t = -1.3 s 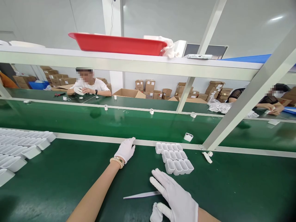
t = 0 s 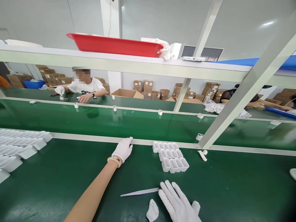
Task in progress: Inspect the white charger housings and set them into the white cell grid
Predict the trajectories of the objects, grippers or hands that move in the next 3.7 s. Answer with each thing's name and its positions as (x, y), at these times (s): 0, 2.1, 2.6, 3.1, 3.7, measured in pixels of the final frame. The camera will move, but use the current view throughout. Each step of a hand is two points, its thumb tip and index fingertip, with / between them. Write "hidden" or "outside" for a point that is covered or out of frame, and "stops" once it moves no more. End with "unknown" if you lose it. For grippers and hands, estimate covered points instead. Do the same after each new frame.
white putty roll: (196, 207) hidden hidden outside outside

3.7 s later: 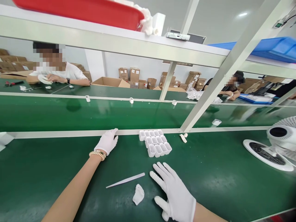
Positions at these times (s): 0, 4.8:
left hand: (116, 136)/(117, 130) (123, 137)/(122, 131)

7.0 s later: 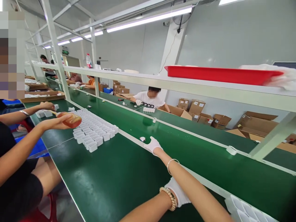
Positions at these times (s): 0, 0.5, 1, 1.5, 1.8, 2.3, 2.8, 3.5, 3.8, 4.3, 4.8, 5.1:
white charger housing: (202, 185) (221, 186) (257, 189) outside outside hidden hidden (225, 170) (222, 169) (243, 181) stops
charger circuit module with white putty: (142, 139) (159, 138) (265, 191) (266, 204) (258, 204) (264, 202) (238, 187) hidden hidden hidden hidden hidden
right hand: (145, 144)/(148, 140) (155, 137)/(156, 138) (241, 194)/(226, 170) (240, 206)/(227, 181) (234, 207)/(224, 182) (226, 200)/(239, 175) (207, 209)/(211, 193) outside outside outside outside outside

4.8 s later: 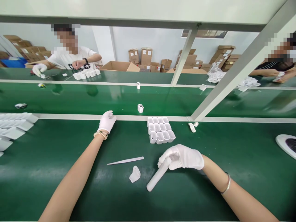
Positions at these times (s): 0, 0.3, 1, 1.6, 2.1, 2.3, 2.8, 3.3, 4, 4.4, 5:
white putty roll: (159, 175) (158, 171) (162, 171) (163, 176) (166, 182) (163, 179) (163, 177) (159, 175) (163, 184) (164, 187) (169, 181)
right hand: (169, 172)/(160, 164) (167, 165)/(158, 156) (176, 166)/(167, 159) (149, 181)/(143, 165) (171, 190)/(167, 165) (164, 195)/(158, 166) (163, 190)/(156, 166) (156, 185)/(150, 161) (167, 199)/(155, 172) (170, 208)/(157, 176) outside/(143, 182)

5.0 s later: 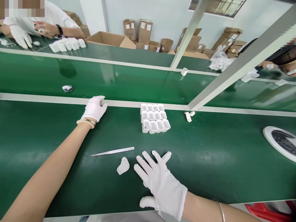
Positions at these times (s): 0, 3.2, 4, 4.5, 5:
white charger housing: (144, 107) (117, 106) (95, 107) (91, 111) (89, 111)
charger circuit module with white putty: (68, 89) hidden (116, 106) (117, 111) (115, 111)
left hand: (106, 105)/(105, 98) (122, 112)/(123, 106) (102, 113)/(108, 94) (103, 115)/(108, 96) (103, 114)/(110, 105)

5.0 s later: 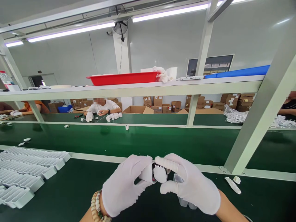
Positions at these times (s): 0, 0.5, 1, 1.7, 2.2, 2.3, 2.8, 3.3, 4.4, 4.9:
white charger housing: (148, 173) (147, 171) (144, 169) (145, 152) (154, 152) stops
charger circuit module with white putty: (159, 173) (154, 170) (148, 169) hidden hidden hidden hidden hidden hidden hidden
left hand: (149, 175)/(156, 167) (149, 175)/(151, 161) (145, 169)/(146, 158) (146, 156)/(144, 148) (139, 164)/(138, 159) (140, 164)/(139, 161) stops
right hand: (157, 188)/(152, 164) (147, 185)/(158, 178) (141, 185)/(148, 175) outside outside outside outside outside outside outside

